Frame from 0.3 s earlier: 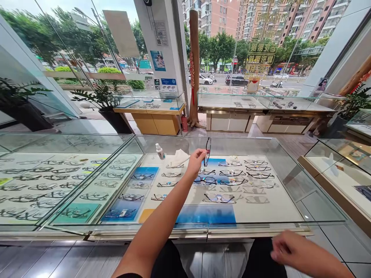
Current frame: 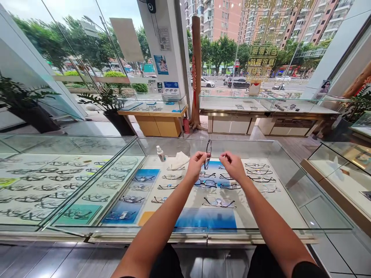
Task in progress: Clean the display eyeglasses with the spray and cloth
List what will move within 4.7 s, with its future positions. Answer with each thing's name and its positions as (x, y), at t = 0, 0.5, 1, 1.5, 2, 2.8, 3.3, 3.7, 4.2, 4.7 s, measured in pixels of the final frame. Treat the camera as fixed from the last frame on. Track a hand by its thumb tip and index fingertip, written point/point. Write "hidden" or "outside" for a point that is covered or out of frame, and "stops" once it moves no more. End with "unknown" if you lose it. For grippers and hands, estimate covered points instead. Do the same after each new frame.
thin black and silver eyeglasses: (208, 154) (215, 159) (217, 161) (218, 160) (217, 159) (213, 157) (213, 157) (217, 159) (221, 159) (229, 155)
left hand: (208, 154)/(207, 156) (215, 159)/(212, 162) (217, 160)/(215, 164) (218, 160)/(215, 163) (216, 159)/(214, 162) (214, 158)/(212, 161) (215, 159)/(212, 161) (217, 163)/(215, 164) (209, 160)/(210, 161) (165, 151)/(150, 147)
right hand: (220, 158)/(221, 162) (215, 164)/(216, 166) (218, 164)/(220, 167) (219, 162)/(222, 165) (231, 154)/(236, 150) (230, 163)/(228, 149) (219, 166)/(218, 156) (214, 168)/(213, 163) (218, 166)/(215, 164) (226, 160)/(223, 161)

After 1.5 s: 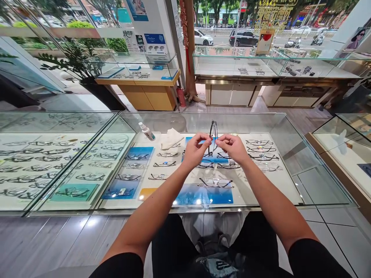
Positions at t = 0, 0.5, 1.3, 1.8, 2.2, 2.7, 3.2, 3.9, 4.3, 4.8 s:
thin black and silver eyeglasses: (213, 138) (212, 137) (206, 135) (207, 135) (212, 137) (217, 137) (226, 132) (227, 131) (221, 137) (213, 142)
small spray bottle: (147, 132) (147, 132) (147, 132) (147, 132) (147, 132) (147, 132) (146, 131) (166, 125) (192, 141) (199, 145)
left hand: (212, 139)/(209, 141) (211, 138)/(208, 141) (207, 136)/(205, 139) (209, 138)/(206, 140) (212, 142)/(210, 143) (202, 138)/(204, 140) (149, 127)/(129, 124) (171, 121)/(172, 127) (183, 122)/(195, 147) (202, 132)/(202, 145)
right hand: (214, 141)/(217, 144) (229, 131)/(235, 126) (227, 141)/(225, 124) (214, 145)/(214, 133) (208, 147)/(207, 141) (213, 145)/(209, 143) (223, 138)/(219, 139) (225, 135)/(220, 138) (218, 139)/(214, 146) (211, 147)/(207, 155)

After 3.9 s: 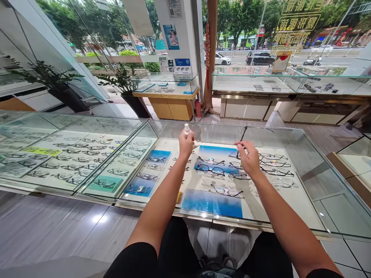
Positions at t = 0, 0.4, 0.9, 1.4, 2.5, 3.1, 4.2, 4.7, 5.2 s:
thin black and silver eyeglasses: (241, 141) (235, 146) (227, 150) (236, 143) (236, 143) (236, 142) (238, 142) (241, 140) (235, 143)
small spray bottle: (187, 132) (209, 147) (214, 152) (219, 153) (165, 133) (160, 138) stops
cream cleaning cloth: (195, 144) (195, 144) (195, 144) (195, 144) (195, 144) (195, 144) (189, 138) (217, 146) (226, 158)
left hand: (192, 129)/(191, 134) (202, 130)/(211, 153) (218, 141)/(217, 153) (227, 150)/(219, 157) (170, 134)/(168, 131) (166, 140)/(156, 136) (182, 129)/(186, 133) (213, 135)/(217, 141) (228, 150)/(231, 156)
right hand: (239, 145)/(234, 147) (232, 148)/(228, 154) (225, 154)/(221, 162) (233, 145)/(227, 150) (235, 144)/(228, 148) (235, 144)/(229, 148) (235, 143)/(229, 148) (239, 141)/(232, 145) (233, 145)/(227, 149)

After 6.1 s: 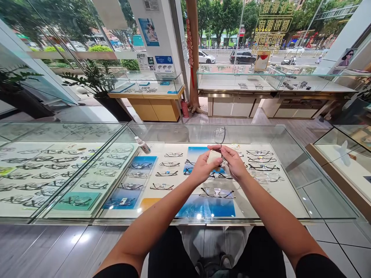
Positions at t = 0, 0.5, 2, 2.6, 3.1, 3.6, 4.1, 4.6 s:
thin black and silver eyeglasses: (221, 145) (217, 146) (220, 147) (218, 148) (217, 151) (213, 152) stops
cream cleaning cloth: (214, 158) (211, 156) (214, 160) (215, 164) (207, 154) (206, 156) (206, 155) (208, 152)
left hand: (224, 158)/(220, 157) (220, 153)/(217, 157) (218, 153)/(219, 159) (216, 150)/(218, 155) (202, 137)/(209, 146) (204, 141)/(210, 151) (208, 146)/(209, 151) (215, 154)/(213, 147)
right hand: (220, 147)/(211, 148) (217, 151)/(207, 147) (220, 151)/(214, 152) (217, 151)/(218, 154) (217, 152)/(217, 157) (210, 160)/(213, 163) (212, 158)/(215, 162) (215, 155)/(215, 160)

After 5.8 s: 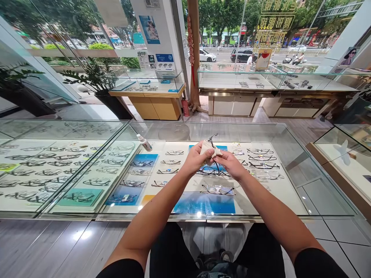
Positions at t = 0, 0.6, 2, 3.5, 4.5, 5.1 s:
thin black and silver eyeglasses: (213, 150) (213, 150) (212, 150) (222, 131) (223, 119) (221, 115)
cream cleaning cloth: (209, 152) (205, 153) (206, 153) (199, 132) (183, 128) (180, 127)
left hand: (216, 151)/(212, 151) (209, 145)/(210, 149) (205, 139)/(209, 147) (223, 143)/(221, 116) (210, 131)/(201, 110) (207, 126)/(194, 105)
right hand: (212, 157)/(211, 162) (215, 154)/(214, 160) (214, 156)/(213, 162) (234, 130)/(240, 143) (237, 137)/(242, 109) (238, 129)/(243, 108)

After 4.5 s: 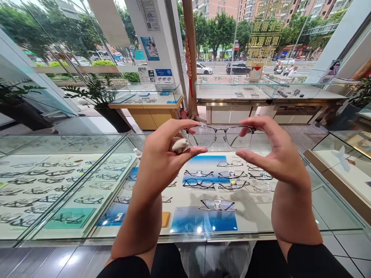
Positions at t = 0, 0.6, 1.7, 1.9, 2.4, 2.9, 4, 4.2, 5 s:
thin black and silver eyeglasses: (220, 135) (218, 131) (220, 126) (220, 126) (220, 124) (222, 124) (222, 124) (222, 124) (218, 125)
cream cleaning cloth: (180, 145) (177, 144) (180, 142) (180, 141) (182, 141) (185, 143) (191, 143) (187, 145) (183, 142)
left hand: (208, 147)/(198, 127) (205, 142)/(192, 122) (206, 136)/(191, 116) (207, 135)/(189, 116) (207, 135)/(189, 120) (211, 135)/(192, 121) (182, 133)/(195, 122) (206, 134)/(194, 121) (210, 136)/(189, 121)
right hand: (235, 153)/(238, 125) (235, 145)/(239, 124) (239, 138)/(245, 120) (239, 137)/(245, 120) (240, 137)/(244, 116) (241, 137)/(248, 116) (242, 137)/(248, 115) (241, 138)/(247, 115) (235, 142)/(244, 117)

